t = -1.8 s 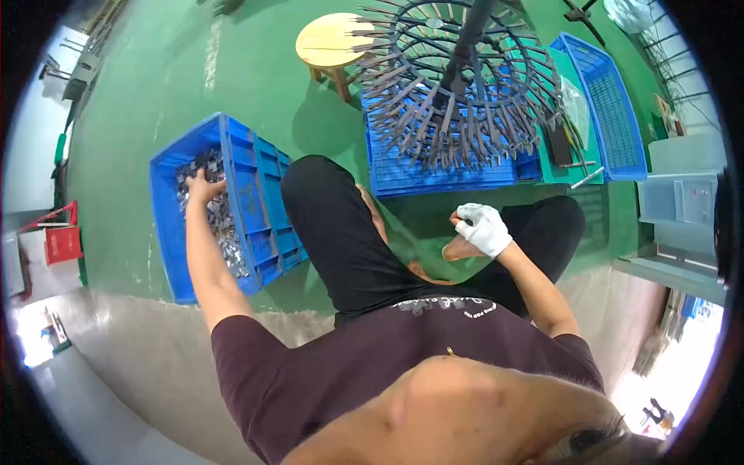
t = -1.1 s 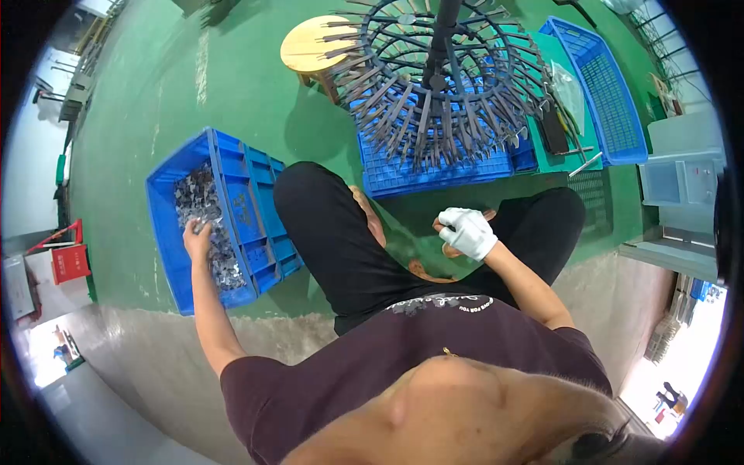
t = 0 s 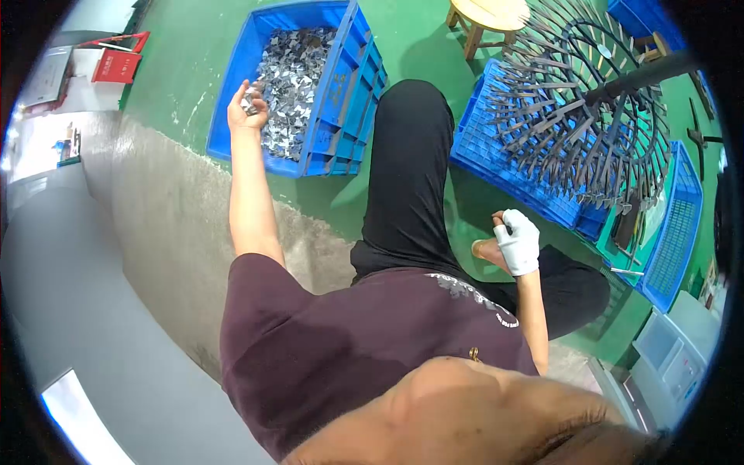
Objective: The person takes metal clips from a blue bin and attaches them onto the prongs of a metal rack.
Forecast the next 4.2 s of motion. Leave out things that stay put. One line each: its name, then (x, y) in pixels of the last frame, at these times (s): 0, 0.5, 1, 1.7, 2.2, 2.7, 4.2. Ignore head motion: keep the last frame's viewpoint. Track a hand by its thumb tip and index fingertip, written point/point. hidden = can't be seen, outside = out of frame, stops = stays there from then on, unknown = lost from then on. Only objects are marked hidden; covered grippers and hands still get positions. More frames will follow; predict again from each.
handful of metal clips: (250, 102) (244, 102) (512, 214) (516, 231) (531, 232) (554, 202) (572, 202)
small metal clip: hidden hidden hidden (547, 231) (559, 229) (589, 210) (598, 193)
left hand: (240, 86)/(245, 83) (242, 85)/(248, 77) (521, 183)/(542, 192) (535, 217)/(544, 218) (555, 220)/(552, 220) (581, 186)/(577, 184) (595, 175)/(586, 179)
right hand: (498, 223)/(499, 218) (501, 226)/(501, 223) (538, 234)/(545, 221) (562, 242)/(554, 243) (566, 236)/(562, 234) (591, 219)/(592, 221) (596, 202)/(594, 213)

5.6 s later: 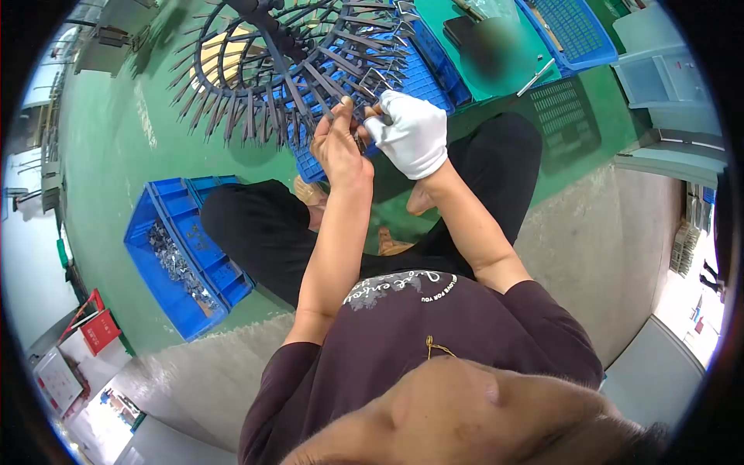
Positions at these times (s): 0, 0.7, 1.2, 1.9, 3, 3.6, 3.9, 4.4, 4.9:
handful of metal clips: (357, 137) (331, 192) (334, 207) (340, 213) (328, 172) (324, 156) stops
small metal clip: hidden hidden hidden (357, 201) (351, 148) (342, 130) stops
left hand: (346, 99)/(344, 106) (310, 162)/(334, 147) (319, 168)/(351, 161) (336, 185)/(352, 179) (326, 136)/(335, 135) (322, 118)/(322, 124) (326, 117)/(325, 120) stops
right hand: (373, 114)/(382, 114) (363, 171)/(360, 162) (345, 191)/(348, 187) (359, 181)/(369, 192) (360, 151)/(374, 154) (353, 143)/(362, 139) (353, 139)/(363, 137) stops

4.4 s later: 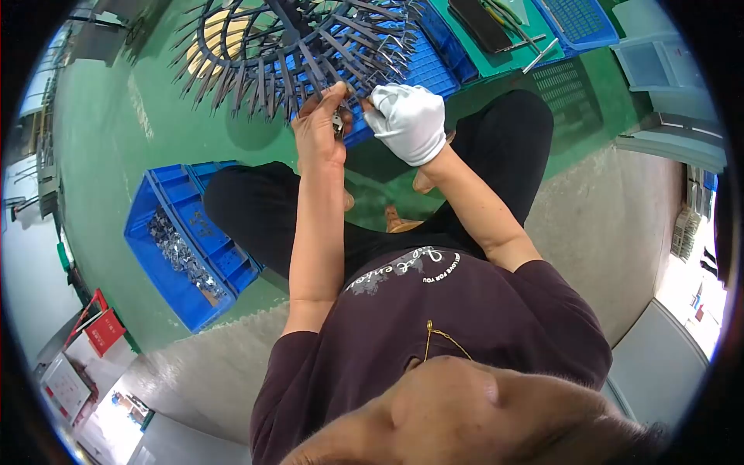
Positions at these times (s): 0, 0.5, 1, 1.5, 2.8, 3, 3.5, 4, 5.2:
handful of metal clips: (337, 123) (338, 123) (338, 122) (327, 171) (366, 195) (365, 191) (372, 146) (369, 123) (366, 116)
small metal clip: hidden hidden hidden hidden (381, 166) (374, 156) (395, 114) (388, 97) (381, 89)
left hand: (340, 85)/(336, 88) (341, 86)/(337, 87) (341, 85)/(336, 87) (315, 139)/(329, 124) (367, 161)/(382, 159) (369, 159)/(377, 152) (368, 114)/(371, 110) (361, 88)/(363, 100) (363, 85)/(361, 88)
right hand: (368, 106)/(377, 104) (365, 108)/(377, 104) (364, 103)/(377, 102) (370, 140)/(377, 137) (392, 176)/(386, 165) (388, 170)/(386, 160) (402, 121)/(408, 117) (394, 99)/(404, 100) (389, 95)/(399, 94)

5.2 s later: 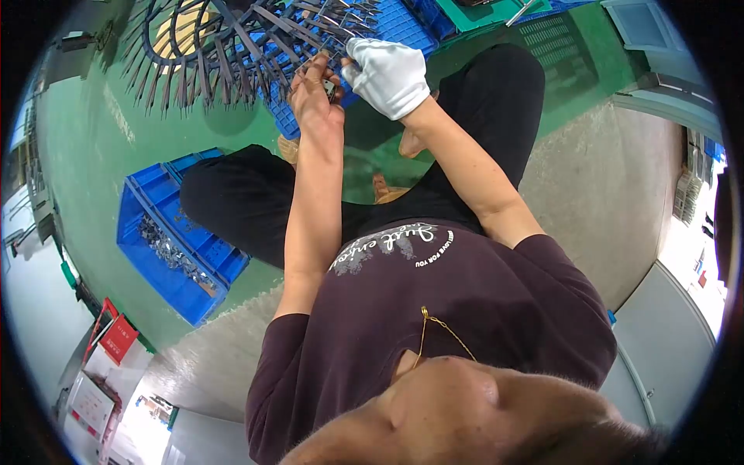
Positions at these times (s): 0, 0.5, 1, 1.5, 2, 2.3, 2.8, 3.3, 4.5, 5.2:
handful of metal clips: (329, 87) (326, 112) (319, 173) (320, 162) (308, 148) (303, 143) (305, 108) (305, 105) (314, 160) (295, 163)
small metal clip: hidden hidden hidden (325, 131) (327, 125) (329, 125) (322, 87) (319, 78) hidden hidden
left hand: (321, 55)/(320, 58) (311, 81)/(315, 78) (313, 143)/(311, 111) (304, 138)/(324, 124) (328, 132)/(327, 120) (326, 130)/(325, 117) (297, 73)/(302, 74) (301, 70)/(299, 73) (275, 135)/(311, 112) (287, 130)/(296, 119)
right hand: (348, 62)/(359, 59) (344, 64)/(356, 61) (335, 148)/(335, 150) (336, 132)/(329, 129) (340, 139)/(338, 129) (343, 125)/(347, 119) (337, 94)/(347, 92) (331, 92)/(340, 84) (330, 156)/(326, 146) (322, 140)/(310, 127)

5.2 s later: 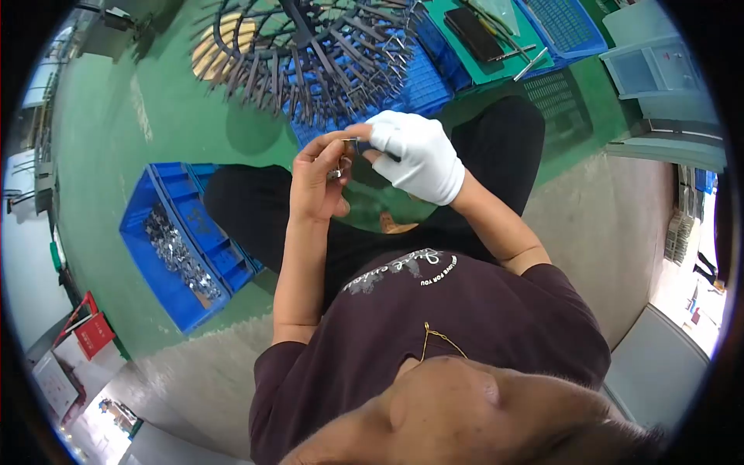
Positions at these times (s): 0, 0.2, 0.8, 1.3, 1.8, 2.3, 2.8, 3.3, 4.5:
handful of metal clips: (337, 171) (347, 147) (350, 96) (353, 94) (353, 95) (353, 94) (334, 150) (330, 170) (323, 110)
small metal clip: (352, 142) (362, 109) (379, 70) (373, 63) (373, 61) (371, 62) (368, 67) stops
small metal clip: hidden hidden hidden hidden hidden hidden hidden (345, 140) (340, 87)
left hand: (336, 141)/(344, 133) (350, 113)/(350, 104) (348, 55)/(349, 65) (350, 53)/(347, 61) (351, 53)/(348, 61) (350, 53)/(348, 60) (299, 117)/(338, 111) (326, 132)/(345, 137) (324, 65)/(318, 75)
right hand: (371, 150)/(364, 137) (378, 129)/(383, 120) (398, 79)/(407, 82) (391, 72)/(407, 79) (387, 70)/(400, 73) (385, 64)/(402, 68) (359, 139)/(359, 129) (367, 142)/(357, 137) (355, 90)/(374, 95)

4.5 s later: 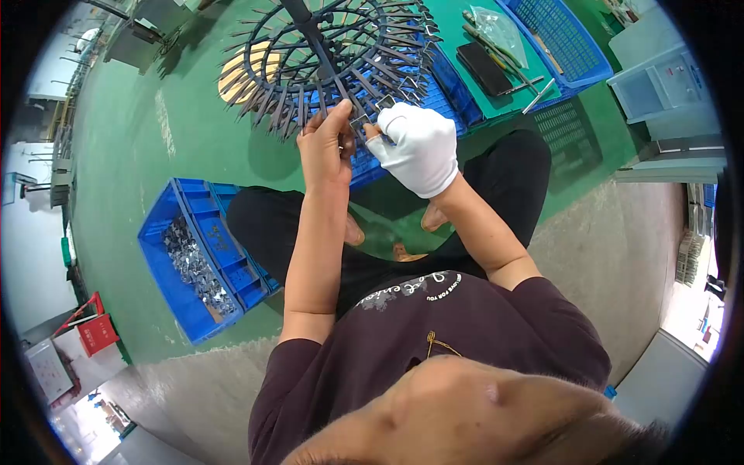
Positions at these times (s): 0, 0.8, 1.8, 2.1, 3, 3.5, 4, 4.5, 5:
handful of metal clips: (344, 144) (338, 164) (379, 200) (383, 194) (389, 150) (388, 148) hidden hidden hidden
small metal clip: hidden hidden (395, 199) (400, 171) (406, 133) (402, 126) stops
left hand: (345, 103)/(340, 112) (324, 126)/(343, 127) (368, 174)/(373, 170) (380, 171)/(383, 172) (384, 125)/(383, 131) (386, 126)/(383, 130) (384, 125)/(384, 130) stops
right hand: (373, 128)/(390, 133) (372, 131)/(388, 134) (395, 205)/(401, 202) (407, 174)/(411, 170) (410, 138)/(414, 131) (408, 134)/(411, 127) (414, 134)/(420, 133) stops

